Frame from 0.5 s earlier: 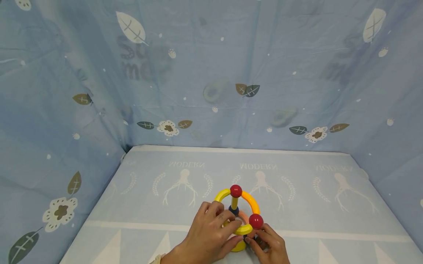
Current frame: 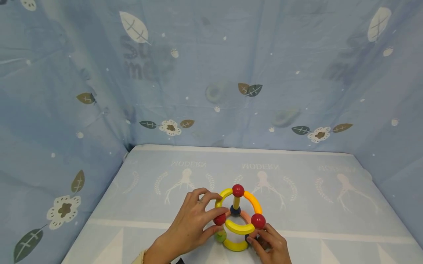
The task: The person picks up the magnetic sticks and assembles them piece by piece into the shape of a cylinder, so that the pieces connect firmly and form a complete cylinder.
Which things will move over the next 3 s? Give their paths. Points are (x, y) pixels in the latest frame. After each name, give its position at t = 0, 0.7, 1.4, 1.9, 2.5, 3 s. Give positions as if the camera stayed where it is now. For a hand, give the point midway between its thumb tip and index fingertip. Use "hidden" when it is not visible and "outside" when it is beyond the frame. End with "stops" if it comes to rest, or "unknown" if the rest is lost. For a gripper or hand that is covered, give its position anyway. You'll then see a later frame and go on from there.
curved yellow magnetic stick: (239, 229) (249, 238) (247, 230) (240, 227) stops
left hand: (224, 223) (244, 239) (248, 230) (238, 232) (231, 230) (229, 223)

